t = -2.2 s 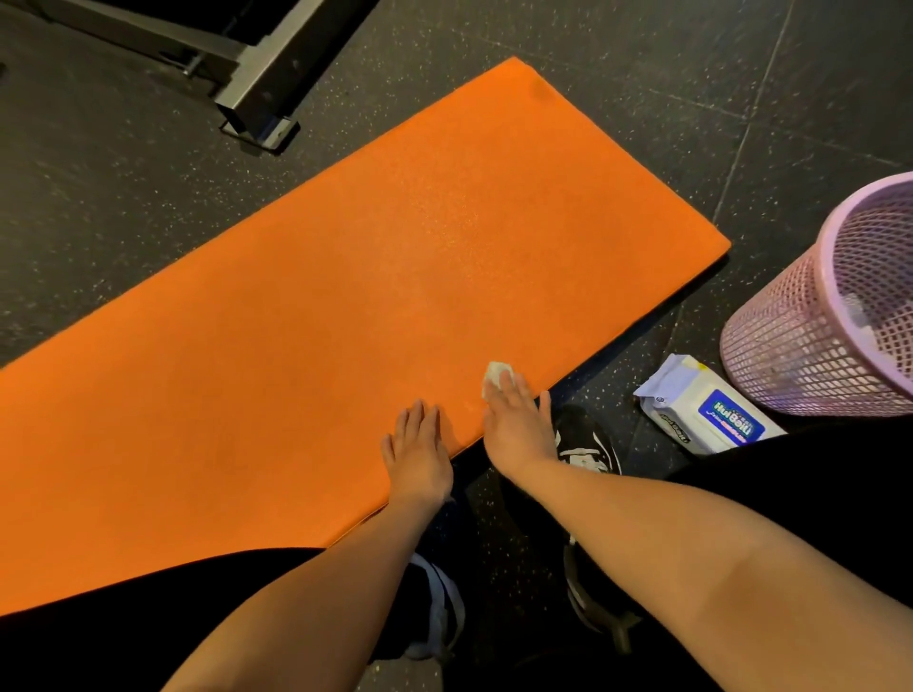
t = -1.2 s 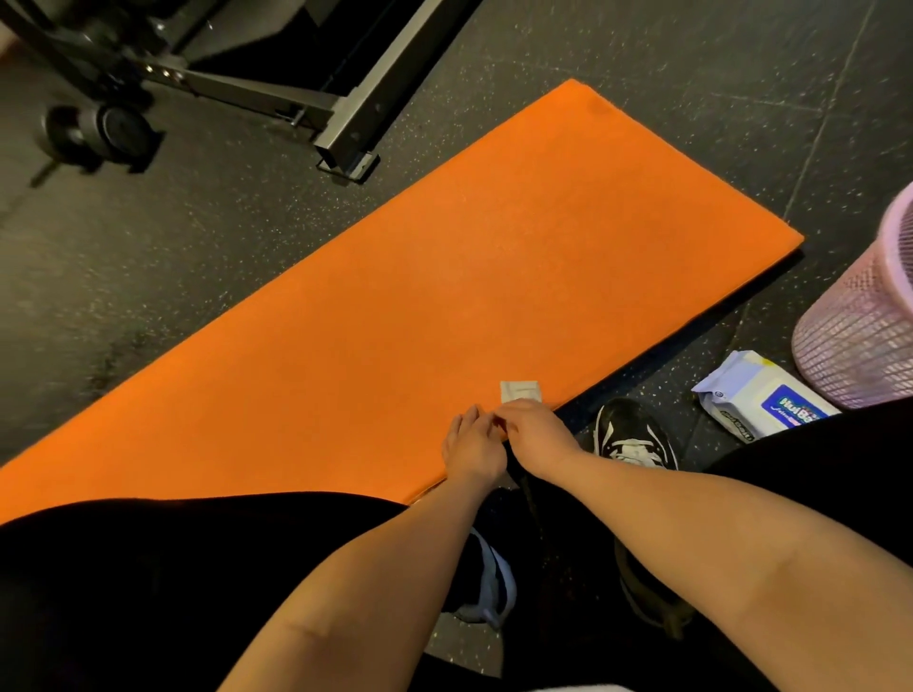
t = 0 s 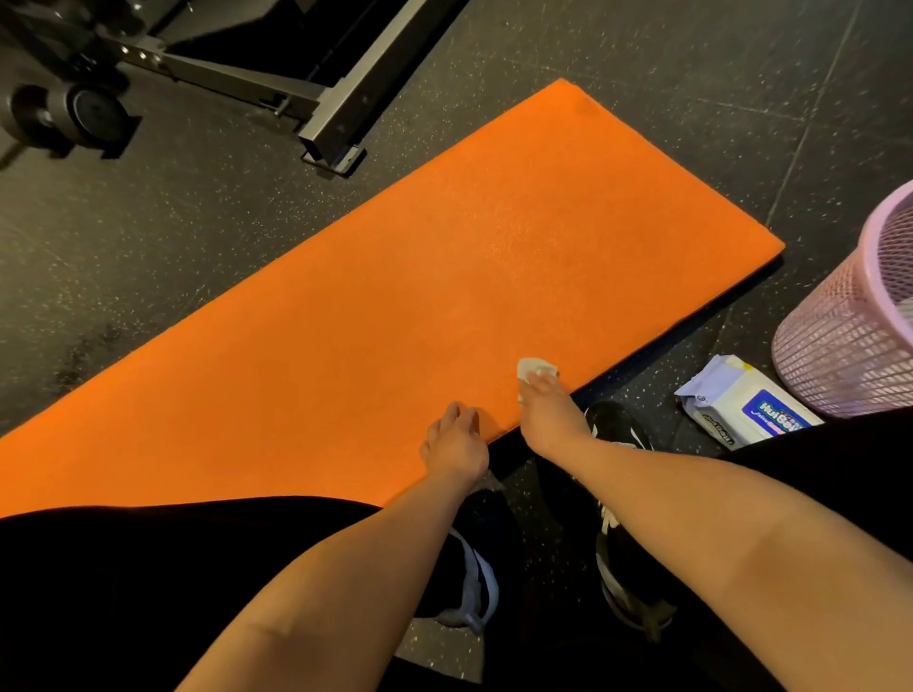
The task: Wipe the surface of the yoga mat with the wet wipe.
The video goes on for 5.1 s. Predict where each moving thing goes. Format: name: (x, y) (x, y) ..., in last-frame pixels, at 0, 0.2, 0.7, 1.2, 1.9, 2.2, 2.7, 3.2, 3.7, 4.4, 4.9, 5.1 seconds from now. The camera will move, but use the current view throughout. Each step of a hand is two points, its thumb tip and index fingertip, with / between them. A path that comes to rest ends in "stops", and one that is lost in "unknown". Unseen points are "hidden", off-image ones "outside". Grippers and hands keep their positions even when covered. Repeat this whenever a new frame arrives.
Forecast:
white wet wipe: (535, 370) (498, 391) (478, 391) (474, 403) (506, 396) (477, 407) (476, 407) (481, 386) (486, 366) (514, 341) (501, 368) (462, 411)
left hand: (468, 429)/(469, 405) (466, 426)/(465, 399) (456, 422)/(464, 399) (470, 428)/(460, 400) (476, 437)/(478, 433) (475, 435)/(475, 436) (466, 440)/(475, 434) (464, 422)/(457, 394) (472, 393)/(463, 369) (454, 408)/(444, 382) (442, 421)/(436, 396) (452, 427)/(441, 402)
right hand: (529, 401)/(523, 376) (497, 421)/(480, 399) (484, 415)/(468, 402) (490, 432)/(470, 411) (512, 409)/(509, 391) (485, 429)/(477, 411) (487, 434)/(474, 410) (489, 411)/(479, 385) (499, 388)/(483, 363) (511, 370)/(510, 339) (503, 388)/(499, 363) (474, 430)/(460, 412)

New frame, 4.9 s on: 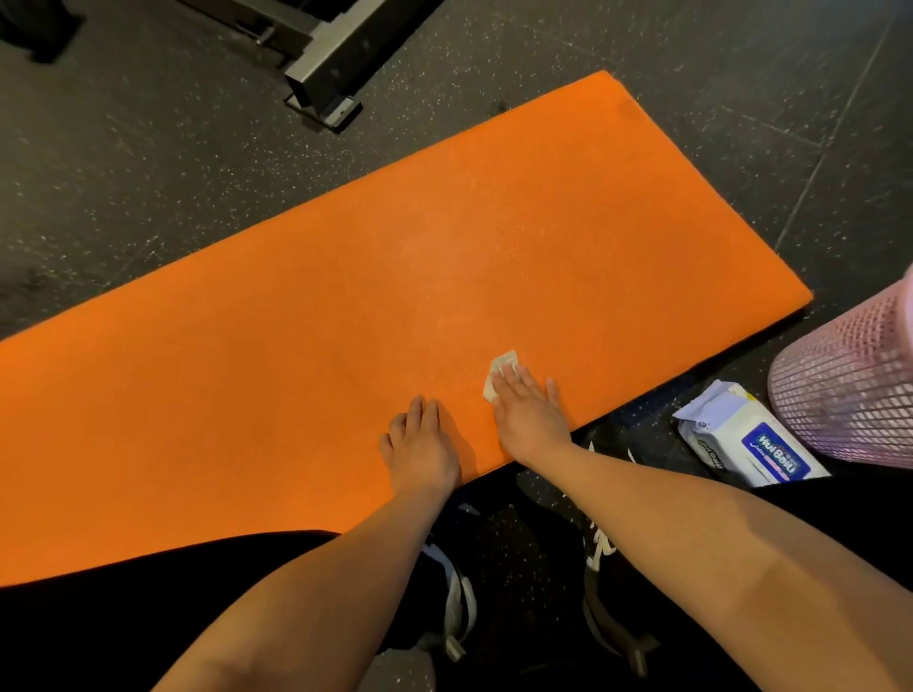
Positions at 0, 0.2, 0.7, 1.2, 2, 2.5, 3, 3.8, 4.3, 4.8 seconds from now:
white wet wipe: (501, 372) (456, 417) (467, 408) (460, 367) (457, 337) (458, 333) (448, 322) (478, 298) (470, 292) (474, 284)
left hand: (433, 426)/(427, 396) (443, 434)/(432, 404) (446, 436)/(441, 406) (442, 398)/(436, 376) (448, 361)/(443, 341) (445, 366)/(442, 342) (432, 362)/(428, 329) (428, 349)/(424, 321) (429, 349)/(425, 320) (431, 332)/(419, 307)
right hand: (502, 396)/(498, 367) (469, 440)/(453, 417) (480, 439)/(458, 412) (472, 398)/(453, 369) (459, 374)/(449, 340) (466, 370)/(450, 335) (458, 352)/(441, 320) (471, 331)/(469, 297) (465, 331)/(462, 295) (478, 326)/(470, 281)

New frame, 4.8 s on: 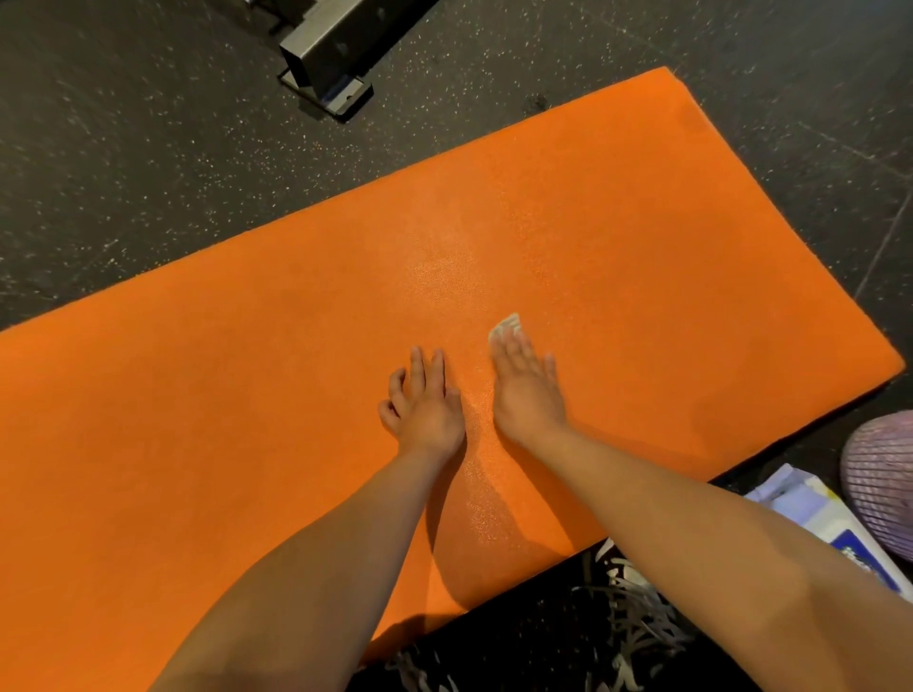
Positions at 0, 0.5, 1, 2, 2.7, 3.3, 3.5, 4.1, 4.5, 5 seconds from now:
white wet wipe: (505, 330) (524, 355) (472, 322) (469, 324) (454, 288) (499, 266) (435, 277) (446, 286) (420, 243) (410, 228)
left hand: (452, 386)/(437, 351) (480, 402)/(457, 367) (439, 369)/(424, 337) (440, 364)/(424, 334) (442, 349)/(428, 317) (433, 328)/(416, 295) (431, 328)/(417, 297) (431, 329)/(415, 297) (420, 290)/(403, 260) (408, 265)/(391, 238)
right hand: (508, 380)/(501, 325) (516, 395)/(518, 350) (467, 361)/(464, 319) (468, 369)/(458, 323) (466, 326)/(454, 284) (507, 302)/(507, 247) (439, 320)/(431, 276) (455, 329)/(432, 287) (431, 284)/(418, 241) (421, 269)/(404, 229)

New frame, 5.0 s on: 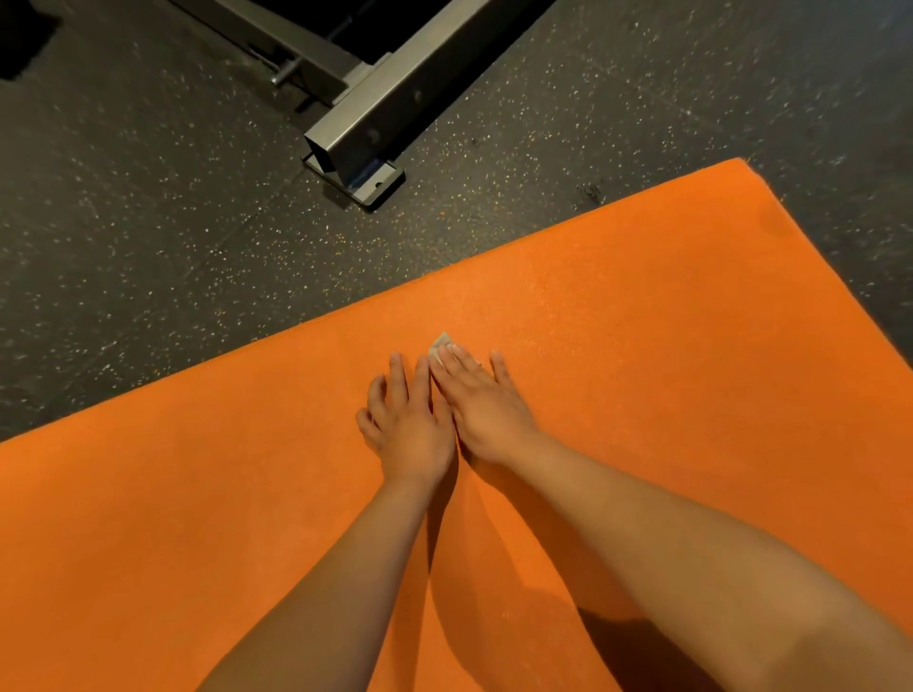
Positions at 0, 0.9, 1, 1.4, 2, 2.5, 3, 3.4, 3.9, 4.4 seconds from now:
white wet wipe: (442, 350) (446, 294) (442, 296) (473, 251) (420, 323) (460, 484) outside outside outside outside
orange yoga mat: (359, 502) (359, 502) (359, 502) (359, 502) (359, 502) (359, 502) (359, 502) (359, 502) (345, 530) (344, 531)
left hand: (439, 394)/(420, 358) (437, 345)/(410, 314) (436, 344)/(409, 313) (437, 342)/(410, 309) (423, 398)/(397, 360) (455, 552)/(431, 499) outside outside outside outside
right hand: (454, 397)/(436, 350) (451, 341)/(443, 290) (458, 339)/(439, 290) (474, 302)/(470, 247) (436, 367)/(410, 326) (473, 539)/(446, 485) outside/(494, 683) outside outside outside

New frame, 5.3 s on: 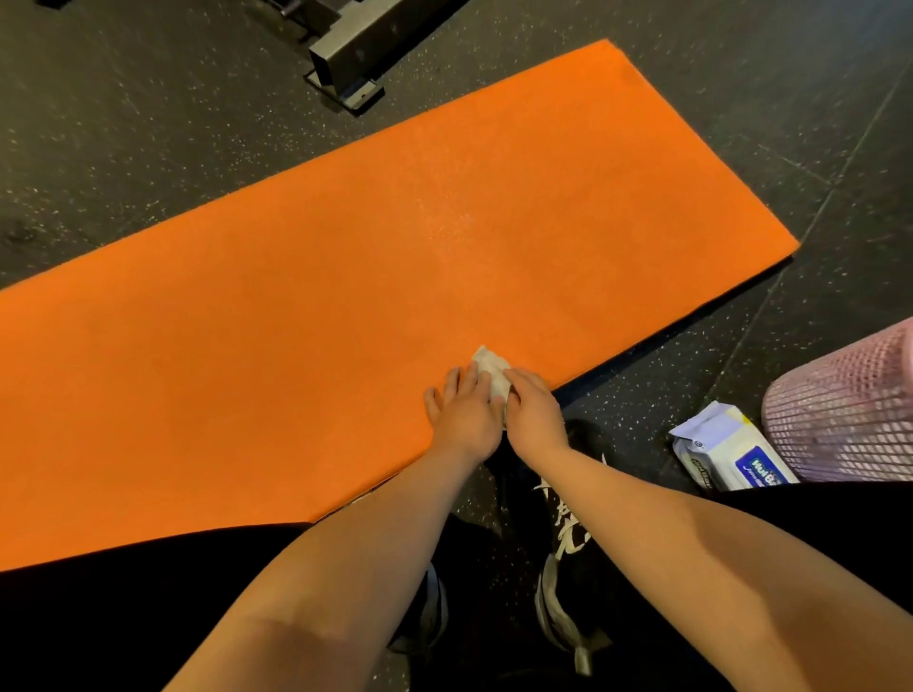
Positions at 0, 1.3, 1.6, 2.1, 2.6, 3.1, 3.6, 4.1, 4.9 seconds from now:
white wet wipe: (491, 371) (453, 398) (462, 386) (482, 386) (451, 397) (398, 405) (455, 392) (470, 403) (459, 418)
left hand: (496, 391)/(484, 368) (469, 420)/(464, 384) (480, 417)/(478, 379) (493, 435)/(501, 386) (483, 436)/(473, 396) (424, 428)/(410, 394) (457, 416)/(454, 373) (446, 407)/(438, 374) (446, 412)/(436, 400)
right hand: (516, 391)/(507, 369) (511, 415)/(515, 377) (517, 419)/(514, 381) (518, 415)/(510, 380) (506, 435)/(503, 392) (499, 436)/(506, 394) (479, 398)/(470, 387) (487, 404)/(469, 405) (467, 416)/(473, 391)

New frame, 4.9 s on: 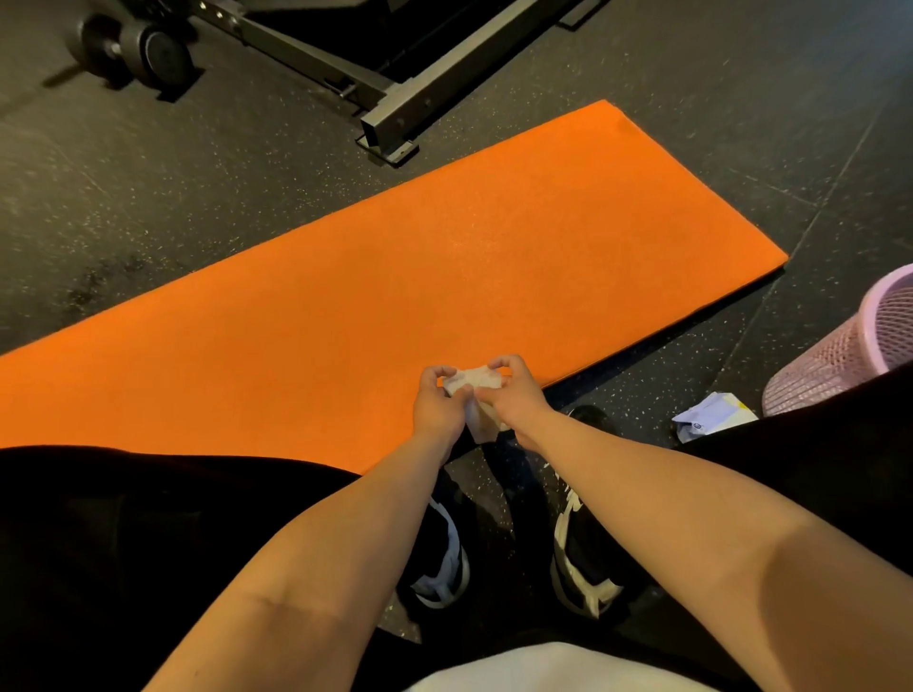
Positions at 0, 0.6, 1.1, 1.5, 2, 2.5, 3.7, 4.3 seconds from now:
white wet wipe: (476, 391) (496, 399) (499, 399) (493, 399) (467, 404) (470, 385) (460, 400) (464, 383)
left hand: (466, 386)/(457, 376) (484, 393)/(488, 381) (490, 391)/(485, 378) (485, 385)/(482, 385) (456, 390)/(456, 387) (435, 411)/(424, 388) stops
right hand: (484, 389)/(488, 370) (507, 385)/(493, 369) (529, 371)/(507, 368) (506, 389)/(503, 368) (477, 400)/(467, 387) (472, 408)/(461, 380) (457, 435)/(446, 403) (468, 417)/(461, 385)

